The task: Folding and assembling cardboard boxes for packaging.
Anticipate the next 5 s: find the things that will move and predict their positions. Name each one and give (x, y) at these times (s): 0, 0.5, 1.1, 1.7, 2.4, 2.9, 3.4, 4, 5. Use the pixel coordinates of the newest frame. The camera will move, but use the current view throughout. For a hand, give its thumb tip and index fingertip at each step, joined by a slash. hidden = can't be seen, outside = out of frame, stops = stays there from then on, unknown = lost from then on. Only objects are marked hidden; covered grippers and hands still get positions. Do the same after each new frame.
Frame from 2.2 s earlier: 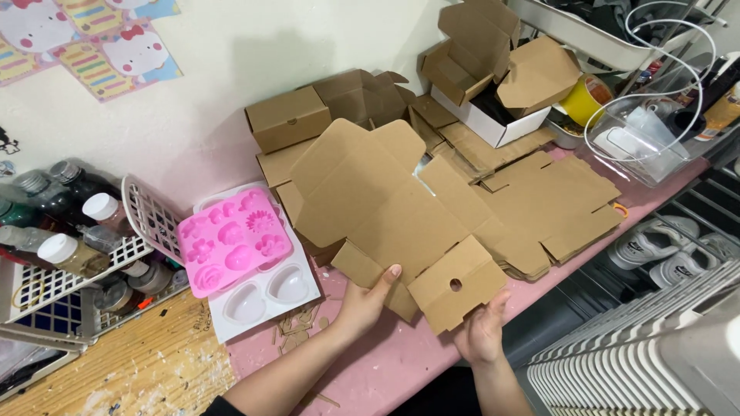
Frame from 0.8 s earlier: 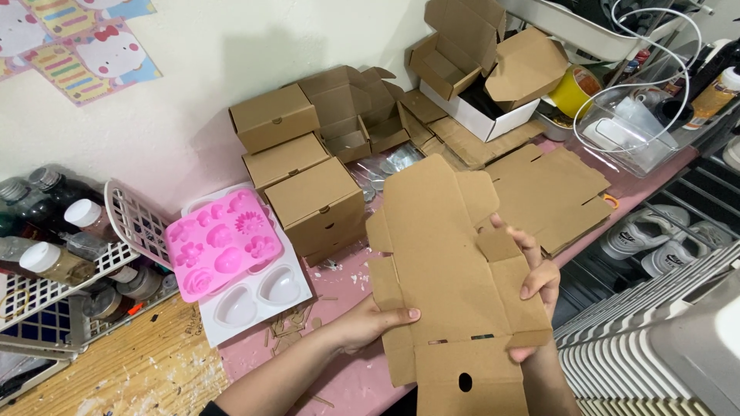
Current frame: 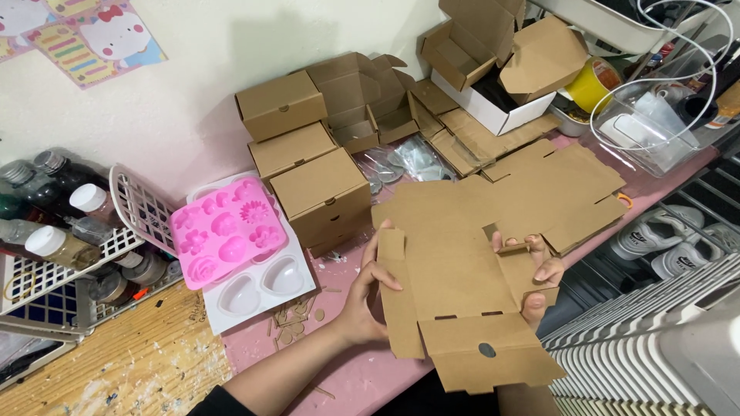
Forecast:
brown cardboard mailer box: (454, 275) (442, 265) (448, 266) (455, 229) (428, 249) (411, 251) (406, 254) (405, 252) (403, 249)
left hand: (404, 336)/(395, 282) (383, 324)/(382, 292) (393, 326)/(394, 294) (401, 243)/(395, 249) (418, 298)/(415, 243) (401, 301)/(398, 232) (387, 299)/(384, 224) (382, 295)/(384, 227) (380, 347)/(386, 295)
right hand: (533, 296)/(536, 278) (512, 310)/(523, 284) (518, 324)/(523, 293) (490, 292)/(507, 268) (434, 297)/(430, 246) (407, 299)/(406, 245) (390, 298)/(396, 237) (389, 291)/(391, 239) (392, 286)/(389, 233)

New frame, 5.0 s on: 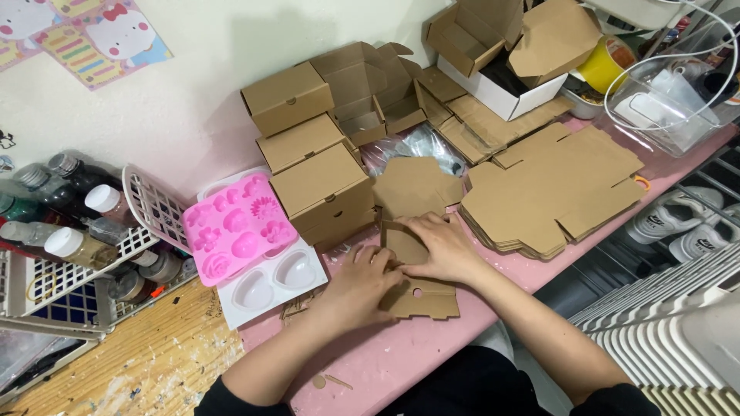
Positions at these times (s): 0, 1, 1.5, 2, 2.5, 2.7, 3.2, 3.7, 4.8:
brown cardboard mailer box: (414, 235) (421, 220) (422, 218) (419, 219) (419, 219) (419, 220) (417, 220) (425, 223) (451, 218)
left hand: (393, 331)/(398, 280) (406, 257)/(397, 237) (413, 277)/(409, 246) (408, 272)/(401, 235) (409, 275)/(403, 262) (410, 275)/(399, 267) (409, 274)/(396, 268) (415, 282)/(399, 237) (411, 269)/(422, 265)
right hand: (403, 272)/(399, 219) (455, 256)/(463, 226) (448, 272)/(450, 241) (451, 273)/(452, 243) (441, 274)/(450, 258) (441, 273)/(447, 259) (438, 273)/(443, 262) (433, 276)/(443, 216) (489, 209)/(500, 192)

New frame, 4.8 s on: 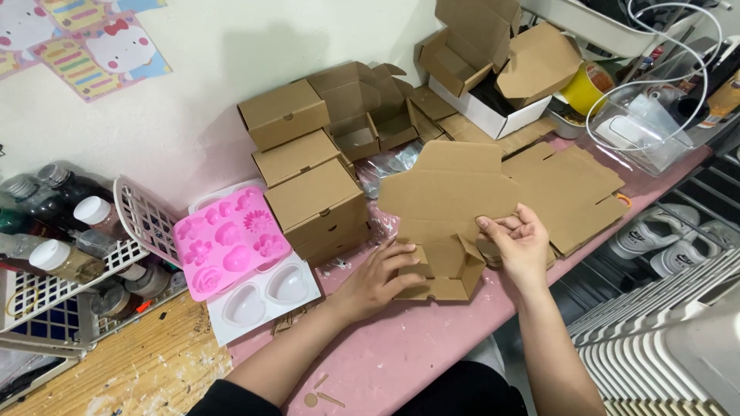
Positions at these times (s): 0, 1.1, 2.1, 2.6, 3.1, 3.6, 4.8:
brown cardboard mailer box: (446, 231) (423, 213) (310, 145) (302, 158) (301, 158) (330, 167) (429, 224)
gray piece in clear plastic bag: hidden hidden (431, 178) (423, 174) (421, 186) (488, 190) (447, 265)
left hand: (407, 282)/(418, 278) (404, 283)/(403, 266) (374, 226)/(334, 197) (359, 233)/(328, 209) (355, 236)/(324, 213) (376, 248)/(340, 222) (420, 303)/(415, 252)
right hand: (483, 222)/(493, 206) (407, 343)/(401, 330) (448, 213)/(444, 194) (410, 206)/(415, 194) (420, 208)/(431, 167) (513, 198)/(517, 181) (466, 252)/(475, 231)

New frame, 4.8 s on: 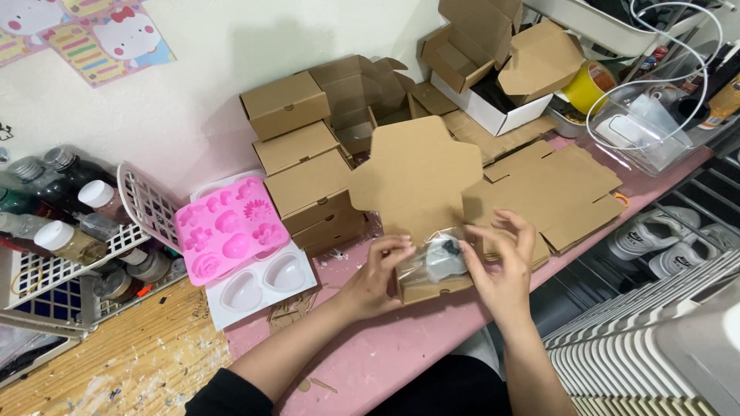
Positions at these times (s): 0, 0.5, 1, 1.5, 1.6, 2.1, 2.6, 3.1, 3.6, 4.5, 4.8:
brown cardboard mailer box: (425, 220) (425, 239) (430, 256) (424, 266) (426, 263) (432, 263) (429, 259) (418, 248) (413, 247) (413, 252) (414, 253)
gray piece in clear plastic bag: (442, 260) (434, 280) (433, 299) (430, 308) (433, 307) (436, 307) (423, 275) (425, 287) (419, 283) (421, 273) (418, 279)
left hand: (415, 298)/(410, 246) (405, 322)/(408, 252) (380, 256)/(373, 235) (394, 275)/(390, 233) (397, 274)/(385, 230) (400, 282)/(385, 231) (398, 264)/(385, 243) (406, 285)/(384, 238) (393, 271)/(381, 237) (390, 257)/(393, 247) (387, 253)/(365, 235)
right hand: (461, 248)/(470, 227) (444, 261)/(455, 240) (460, 264)/(490, 241) (454, 274)/(475, 234) (457, 275)/(483, 232) (461, 282)/(495, 230) (453, 255)/(469, 240) (447, 241)/(447, 242) (438, 260)/(447, 232) (430, 244)/(432, 232) (435, 250)/(446, 228)

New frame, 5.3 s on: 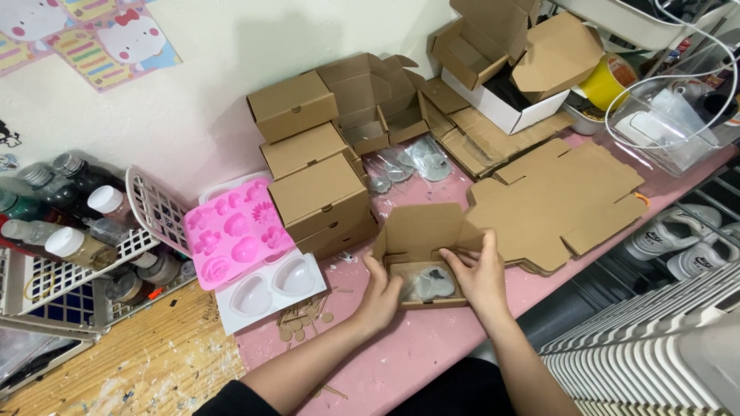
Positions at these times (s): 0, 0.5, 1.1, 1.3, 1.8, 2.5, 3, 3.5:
brown cardboard mailer box: (429, 257) (428, 256) (429, 253) (428, 251) (430, 257) (431, 267) (429, 273) (424, 278)
left hand: (396, 270)/(373, 243) (423, 318)/(388, 239) (422, 295)/(385, 236) (417, 291)/(384, 240) (418, 296)/(393, 256) (410, 299)/(406, 251) (404, 278)/(416, 254) (416, 311)/(420, 261)
right hand: (444, 251)/(472, 234) (454, 254)/(476, 244) (473, 255)/(469, 242) (473, 257)/(467, 236) (471, 256)/(467, 235) (472, 285)/(461, 260) (443, 312)/(434, 271) (444, 299)/(421, 291)

